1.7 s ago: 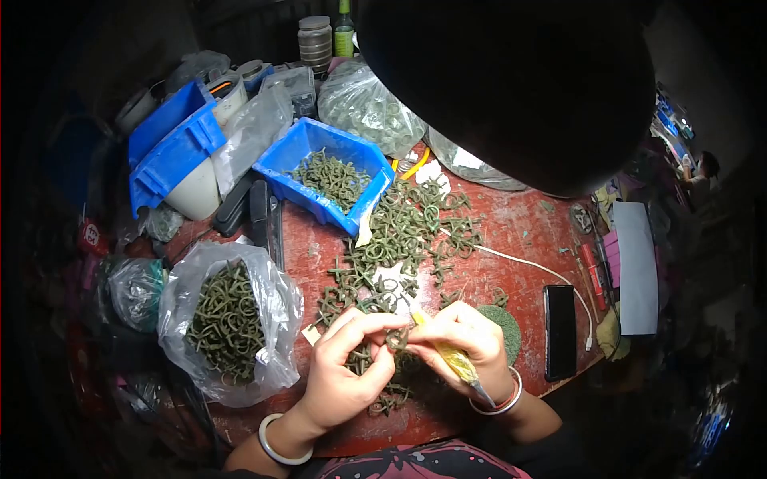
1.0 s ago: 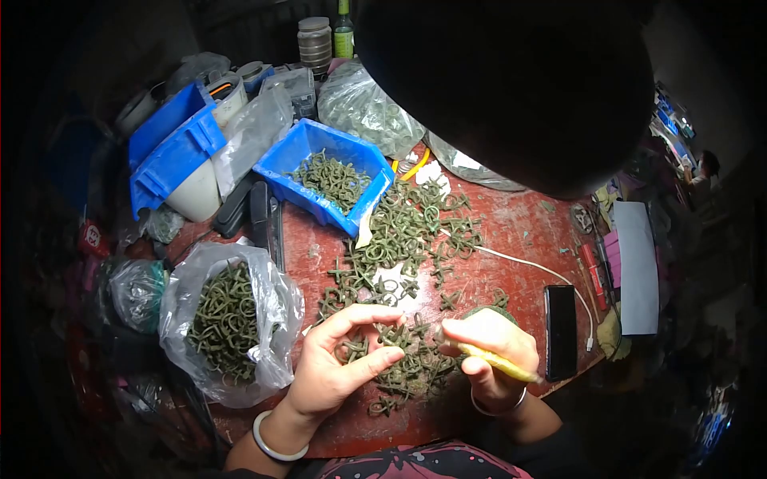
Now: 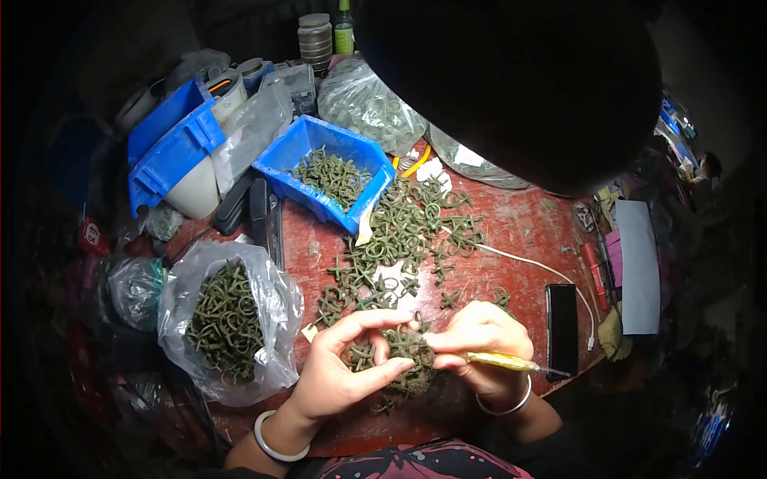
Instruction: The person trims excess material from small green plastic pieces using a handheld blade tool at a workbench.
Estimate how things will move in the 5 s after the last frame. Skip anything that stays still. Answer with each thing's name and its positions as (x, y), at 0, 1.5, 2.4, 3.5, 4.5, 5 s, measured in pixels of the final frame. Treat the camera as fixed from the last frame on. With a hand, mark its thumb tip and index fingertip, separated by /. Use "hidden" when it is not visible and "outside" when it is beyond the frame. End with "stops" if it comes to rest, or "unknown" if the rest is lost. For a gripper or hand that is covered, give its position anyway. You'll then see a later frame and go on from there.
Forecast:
yellow-handled blade tool: (496, 360) (469, 367) (503, 364) (470, 359) (475, 345) (498, 343)
left hand: (403, 365)/(404, 319) (376, 349)/(414, 340) (391, 344)/(403, 323) (408, 359)/(413, 326) (395, 356)/(404, 322) (390, 351)/(412, 321)
right hand: (425, 364)/(429, 342) (420, 354)/(421, 339) (446, 366)/(459, 330) (428, 353)/(427, 346) (435, 346)/(438, 314) (452, 361)/(446, 339)

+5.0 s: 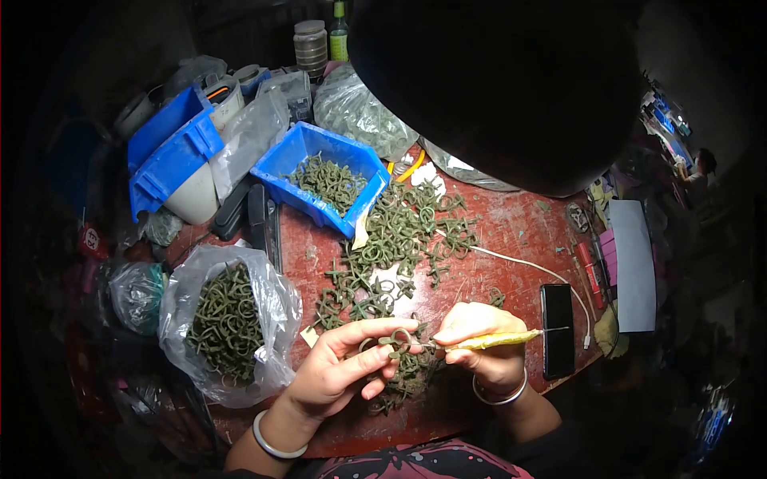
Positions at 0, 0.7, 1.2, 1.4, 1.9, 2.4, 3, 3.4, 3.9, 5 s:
yellow-handled blade tool: (491, 340) (469, 365) (485, 355) (483, 363) (486, 348) (493, 345) (465, 351) (461, 360) (457, 390) (453, 398)
green plastic ring piece: (398, 340) (398, 348) (389, 338) (388, 336) (386, 337) (392, 341) (396, 348) (401, 349) (376, 333) (376, 339)
left hand: (387, 350)/(407, 321) (389, 356)/(409, 329) (385, 343)/(403, 320) (377, 336)/(397, 316) (375, 337)/(398, 317) (384, 339)/(405, 321) (394, 351)/(411, 328) (395, 354)/(403, 331) (372, 339)/(377, 315) (378, 348)/(392, 318)
right hand: (446, 359)/(440, 337) (411, 355)/(413, 333) (426, 358)/(432, 331) (427, 377)/(431, 343) (440, 366)/(434, 348) (446, 359)/(440, 345) (421, 348)/(417, 333) (417, 367)/(414, 332) (408, 395)/(410, 370) (403, 387)/(406, 370)

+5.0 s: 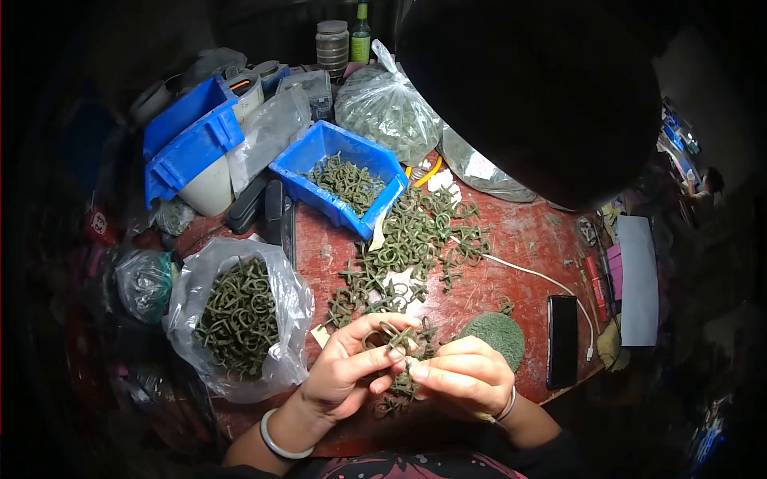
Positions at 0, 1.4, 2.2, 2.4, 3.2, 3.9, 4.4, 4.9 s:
yellow-handled blade tool: (465, 401) (489, 349) (466, 355) (477, 346) (497, 333) (500, 326) (501, 331) (490, 325)
green plastic ring piece: (392, 340) (391, 344) (411, 349) (414, 349) (406, 348) (403, 352) (403, 352) (397, 342)
left hand: (394, 350)/(408, 320) (387, 354)/(400, 338) (405, 360)/(411, 338) (410, 349)/(417, 336) (387, 333)/(403, 351) (386, 332)/(402, 356) (387, 334)/(403, 356) (372, 325)/(389, 346)
right hand: (416, 388)/(422, 372) (442, 357)/(444, 342) (428, 350)/(429, 336) (438, 345)/(437, 335) (465, 344)/(454, 345) (473, 333)/(461, 328) (462, 340)/(452, 332) (469, 337)/(451, 323)

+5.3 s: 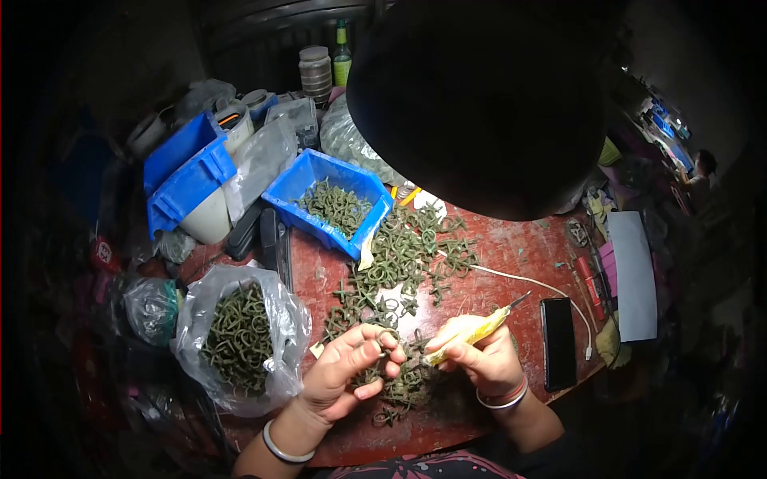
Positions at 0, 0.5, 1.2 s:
green plastic ring piece: (386, 342) (393, 351) (394, 359)
left hand: (370, 338)/(384, 342) (373, 344)/(390, 350) (378, 347)/(392, 364)
right hand: (447, 347)/(434, 343) (457, 335)/(454, 319) (458, 333)/(448, 327)

